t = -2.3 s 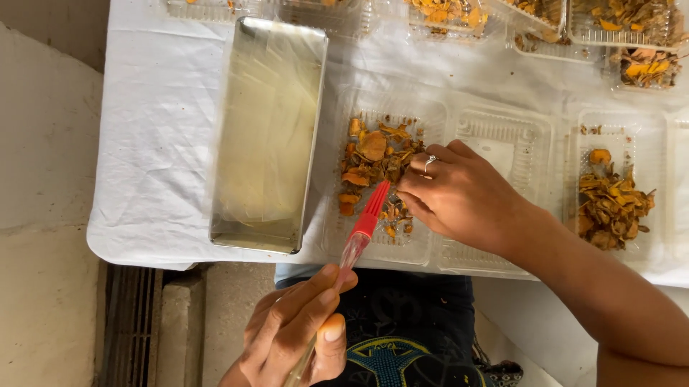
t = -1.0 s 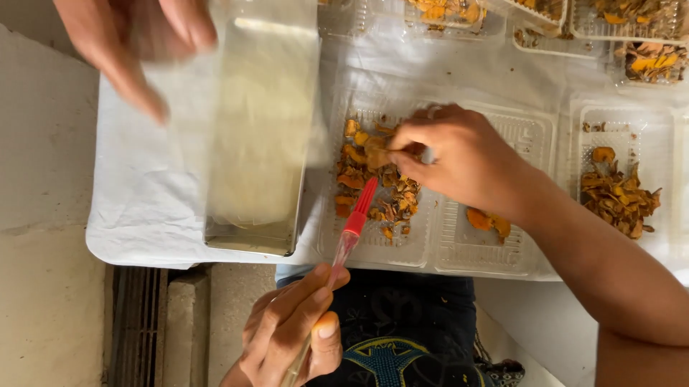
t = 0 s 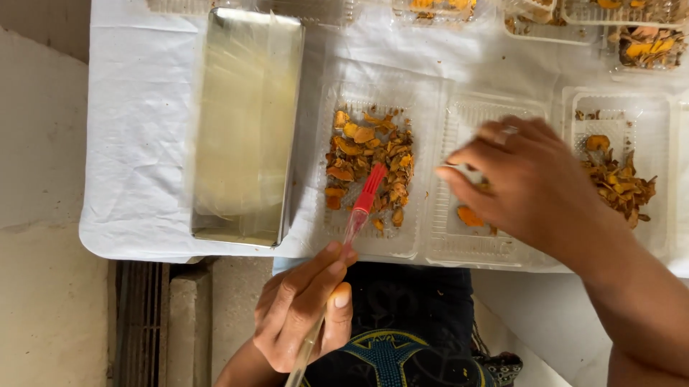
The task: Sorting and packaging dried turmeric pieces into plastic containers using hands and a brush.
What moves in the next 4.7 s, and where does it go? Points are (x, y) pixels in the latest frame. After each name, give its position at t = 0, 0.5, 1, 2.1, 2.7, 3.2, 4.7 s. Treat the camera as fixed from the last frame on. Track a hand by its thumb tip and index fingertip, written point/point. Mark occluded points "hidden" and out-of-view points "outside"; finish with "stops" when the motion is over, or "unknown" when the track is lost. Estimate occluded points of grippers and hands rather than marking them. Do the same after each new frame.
red silicone brush with clear handle: (343, 253) (340, 241) (374, 259) (345, 258) (312, 261) (315, 267) (334, 278)
thin turmeric piece: hidden hidden hidden hidden hidden (383, 172) (409, 187)
left hand: (344, 289)/(341, 267) (344, 273)/(340, 253) (390, 275)/(386, 260) (344, 283)/(346, 262) (309, 304)/(302, 282) (314, 303)/(309, 281) (338, 276)/(341, 264)
right hand: (448, 176)/(457, 169) (408, 157)/(410, 159) (426, 172)/(423, 168) (413, 178)/(394, 155) (468, 201)/(460, 160) (395, 182)/(398, 182) (416, 197)/(420, 202)

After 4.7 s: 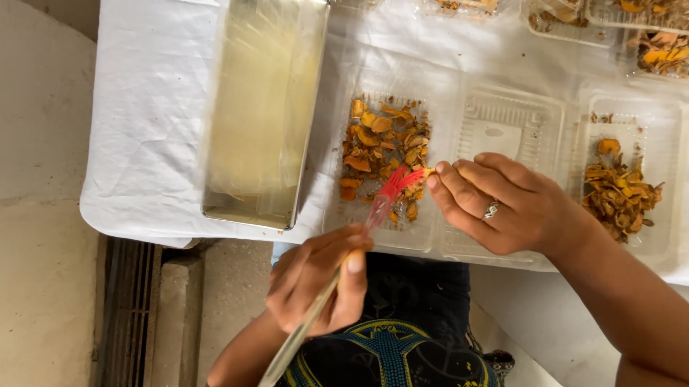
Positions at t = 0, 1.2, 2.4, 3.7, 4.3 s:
red silicone brush with clear handle: (354, 256) (334, 252) (350, 254) (354, 249) (340, 254)
left hand: (359, 254)/(360, 242) (338, 265)/(340, 252) (353, 284)/(348, 262) (355, 275)/(351, 256) (340, 279)/(337, 257)
right hand: (432, 183)/(438, 188) (419, 166)/(427, 168) (451, 192)/(447, 172) (511, 190)/(511, 176) (412, 125)/(420, 126)

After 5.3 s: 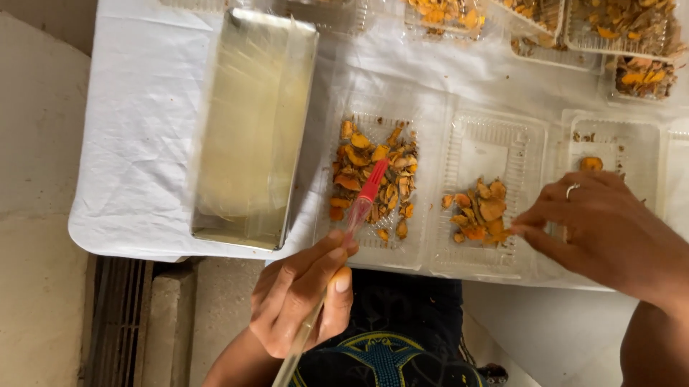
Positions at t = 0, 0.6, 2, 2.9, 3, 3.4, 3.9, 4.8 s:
red silicone brush with clear handle: (339, 254) (323, 262) (344, 269) (306, 269) (306, 270) (354, 267) (349, 289) (288, 284)
yellow turmeric slice: (379, 154) (373, 160) (474, 207) hidden hidden hidden hidden hidden
dried turmeric piece: hidden hidden hidden (353, 137) (356, 150) (392, 173) (431, 193) hidden
left hand: (345, 274)/(342, 257) (324, 294)/(319, 273) (349, 296)/(348, 273) (303, 312)/(294, 289) (305, 309)/(299, 284) (363, 287)/(359, 265) (363, 275)/(351, 292) (276, 341)/(262, 314)
right hand: (523, 235)/(520, 230) (381, 163)/(392, 162) (492, 224)/(483, 215) (365, 150)/(359, 148) (369, 147)/(364, 149) (410, 180)/(406, 175) (429, 206)/(429, 201) (353, 163)/(348, 154)

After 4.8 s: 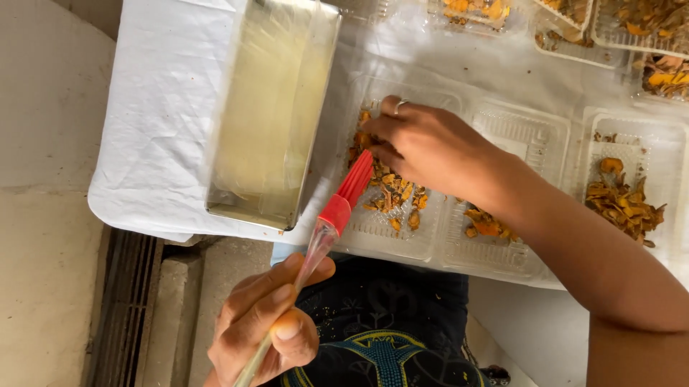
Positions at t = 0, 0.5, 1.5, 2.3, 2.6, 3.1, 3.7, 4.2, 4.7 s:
red silicone brush with clear handle: (310, 263) (375, 242) (334, 255) (340, 243) (338, 240) (351, 243) (347, 241) (351, 245) (352, 247)
dried turmeric piece: (365, 140) (428, 149) hidden hidden hidden hidden hidden hidden hidden
orange turmeric slice: hidden (362, 165) (390, 174) (506, 188) hidden hidden hidden hidden hidden
small turmeric piece: hidden hidden hidden hidden hidden (408, 162) (511, 168) hidden hidden
small turmeric piece: hidden hidden hidden hidden hidden hidden hidden (414, 145) (491, 196)
left hand: (296, 318)/(285, 290) (388, 253)/(381, 233) (328, 306)/(320, 278) (346, 251)/(346, 236) (341, 266)/(336, 246) (358, 268)/(352, 249) (353, 250)/(351, 236) (356, 253)/(355, 239) (364, 252)/(358, 243)
right hand: (374, 152)/(370, 143) (439, 151)/(428, 148) (395, 177)/(393, 174) (517, 194)/(513, 181) (466, 176)/(458, 154) (414, 163)/(418, 170) (513, 187)/(523, 169) (423, 144)/(424, 147) (506, 203)/(500, 194)

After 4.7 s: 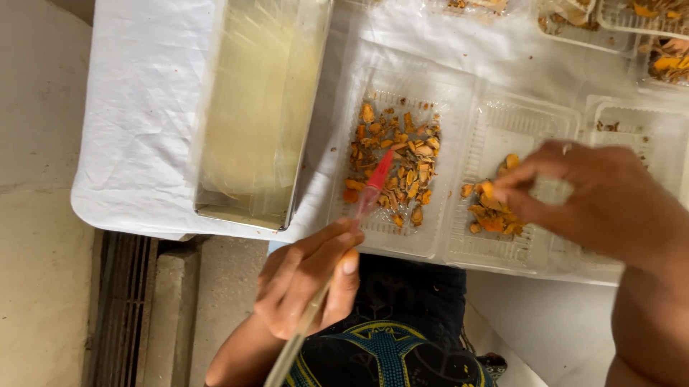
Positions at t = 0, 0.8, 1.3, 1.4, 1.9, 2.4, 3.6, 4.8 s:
red silicone brush with clear handle: (342, 250) (297, 256) (313, 254) (315, 254) (353, 254) (385, 264) (352, 248) (343, 250)
pinch of turmeric bits: hidden hidden hidden (403, 162) (434, 155) (445, 155) hidden hidden
pinch of turmeric bits: hidden hidden hidden hidden hidden hidden (419, 175) (519, 185)
left hand: (355, 256)/(348, 245) (301, 284)/(293, 264) (315, 288)/(307, 268) (319, 286)/(310, 267) (354, 288)/(347, 265) (395, 265)/(393, 252) (356, 263)/(355, 246) (344, 263)/(344, 248)
right hand: (503, 198)/(496, 188) (388, 182)/(385, 186) (406, 196)/(409, 144) (409, 178)/(409, 154) (443, 176)/(432, 157) (457, 173)/(452, 150) (424, 187)/(430, 179) (517, 204)/(510, 173)

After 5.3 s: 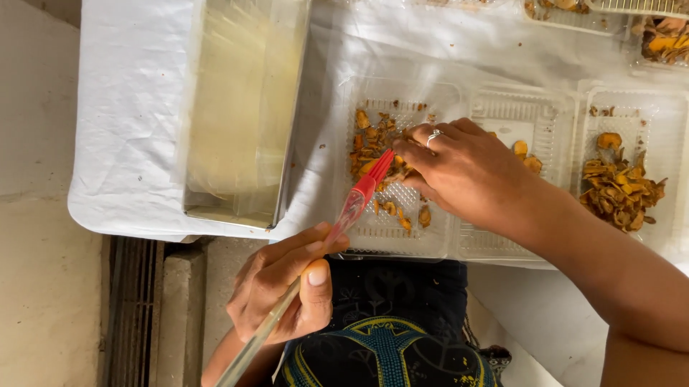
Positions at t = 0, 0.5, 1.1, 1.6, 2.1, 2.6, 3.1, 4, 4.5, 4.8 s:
red silicone brush with clear handle: (321, 252) (325, 249) (342, 255) (309, 258) (322, 259) (362, 267) (323, 253) (296, 252) (304, 256) (311, 259)
pinch of turmeric bits: (402, 167) (411, 157) (516, 155) hidden hidden hidden hidden hidden hidden hidden
pinch of turmeric bits: hidden hidden hidden (399, 172) (409, 164) (438, 168) (500, 174) hidden hidden hidden
left hand: (320, 264)/(317, 251) (329, 256)/(325, 241) (356, 251)/(361, 235) (309, 272)/(308, 254) (325, 267)/(325, 251) (368, 276)/(372, 257) (333, 245)/(338, 232) (284, 285)/(283, 263) (298, 285)/(294, 263) (308, 282)/(299, 263)
right hand: (405, 181)/(400, 147) (416, 166)/(410, 158) (523, 169)/(525, 158) (393, 194)/(396, 142) (412, 172)/(403, 153) (437, 166)/(434, 151) (496, 186)/(505, 158) (369, 164)/(380, 160) (417, 208)/(389, 146) (410, 187)/(404, 161)

